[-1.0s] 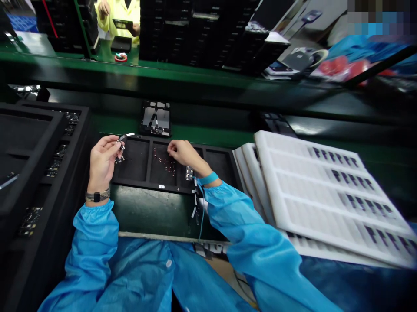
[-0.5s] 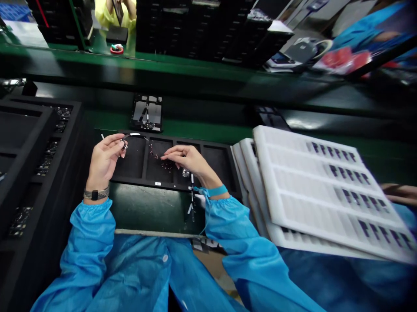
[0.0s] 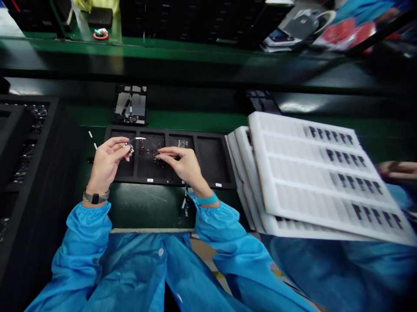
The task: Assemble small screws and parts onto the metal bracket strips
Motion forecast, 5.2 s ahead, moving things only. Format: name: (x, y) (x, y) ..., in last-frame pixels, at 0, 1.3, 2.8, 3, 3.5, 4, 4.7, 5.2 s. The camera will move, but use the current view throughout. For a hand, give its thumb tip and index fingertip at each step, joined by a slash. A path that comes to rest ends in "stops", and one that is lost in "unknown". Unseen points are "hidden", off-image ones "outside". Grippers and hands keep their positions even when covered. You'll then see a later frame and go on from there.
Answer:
small circuit board with flex cable: (130, 150) (151, 159) (158, 104) (207, 54) hidden hidden hidden hidden
strip of small metal bracket boards: (183, 144) (183, 144) (183, 144) (183, 144) (183, 144) (183, 144) (183, 144) (177, 165)
left hand: (133, 147)/(129, 141) (156, 157)/(149, 152) (162, 105)/(160, 94) (211, 62)/(225, 44) (236, 110)/(237, 113) (217, 118)/(219, 116) (173, 156)/(185, 153) (183, 150)/(182, 155)
right hand: (157, 155)/(156, 154) (154, 165)/(152, 167) (198, 153)/(193, 146) (207, 144)/(200, 144) (215, 138)/(208, 141) (212, 139)/(206, 142) (190, 173)/(185, 178) (147, 199)/(148, 193)

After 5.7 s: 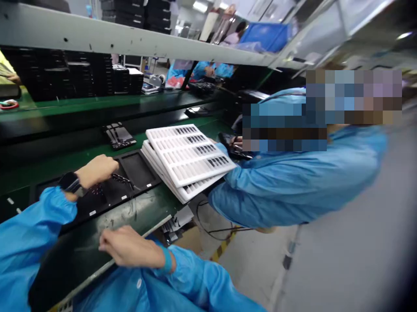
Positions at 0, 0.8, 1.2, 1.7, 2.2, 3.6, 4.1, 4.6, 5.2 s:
strip of small metal bracket boards: (96, 188) (104, 236) (93, 240) (106, 234) (101, 235) stops
small circuit board with flex cable: hidden hidden hidden hidden hidden (67, 211) (76, 200) (93, 200) (95, 205)
left hand: (107, 170)/(108, 176) (96, 245)/(93, 239) (83, 253)/(84, 230) (90, 244)/(91, 236) (92, 248)/(88, 243) (75, 210)/(70, 210) (79, 202)/(78, 197) (93, 201)/(93, 199) (94, 205)/(96, 205)
right hand: (102, 250)/(100, 248) (189, 224)/(192, 223) (177, 216)/(178, 215) (210, 223)/(209, 224) (155, 202)/(153, 202) (103, 189)/(104, 188) (93, 196)/(100, 196) (91, 201)/(97, 203) (97, 205)/(99, 207)

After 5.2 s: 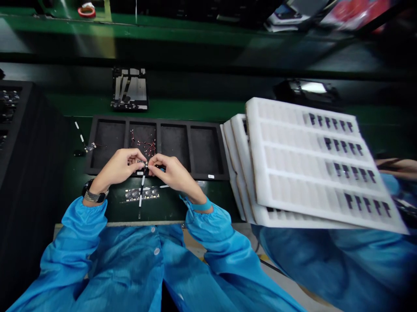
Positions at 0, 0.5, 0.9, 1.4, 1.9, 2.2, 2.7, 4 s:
small circuit board with flex cable: (146, 166) (145, 171) (140, 167) (80, 131) (79, 134) (78, 133) (89, 129) (134, 146)
left hand: (145, 164)/(147, 165) (145, 169)/(146, 169) (138, 167)/(143, 164) (78, 129)/(74, 125) (76, 128)/(70, 126) (78, 130)/(73, 127) (89, 131)/(82, 128) (133, 144)/(128, 141)
right hand: (148, 166)/(149, 169) (144, 172)/(149, 173) (144, 167)/(146, 165) (147, 136)/(143, 138) (132, 133)/(133, 136) (138, 130)/(137, 132) (141, 137)/(139, 139) (137, 150)/(136, 153)

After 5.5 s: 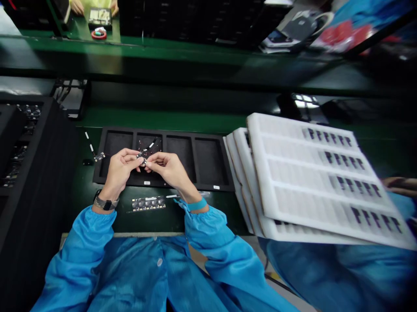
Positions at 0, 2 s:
left hand: (145, 159)/(138, 155) (300, 108)/(300, 110)
right hand: (141, 164)/(144, 165) outside/(403, 157)

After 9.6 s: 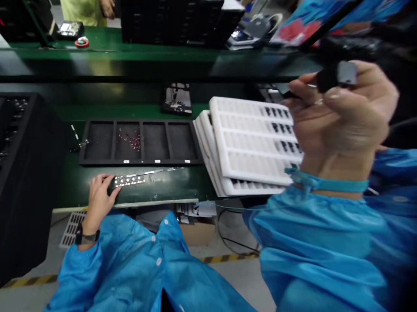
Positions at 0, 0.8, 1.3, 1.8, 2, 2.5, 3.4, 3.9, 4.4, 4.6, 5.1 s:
small circuit board with flex cable: hidden hidden (110, 180) (110, 151) (125, 151) stops
small black plastic module: (336, 76) (139, 140) (139, 150) (139, 147) (138, 148) (136, 147) (134, 148) stops
left hand: (117, 185)/(116, 177) (120, 186)/(120, 186) (118, 181)/(117, 182) (109, 152)/(111, 148) (123, 149)/(125, 150) (130, 145)/(129, 149) (127, 147)/(127, 146) stops
right hand: (310, 94)/(312, 77) (135, 132)/(138, 140) (129, 143)/(134, 147) (133, 152)/(133, 146) (132, 152)/(132, 147) (133, 149)/(131, 147) (131, 148)/(132, 151) stops

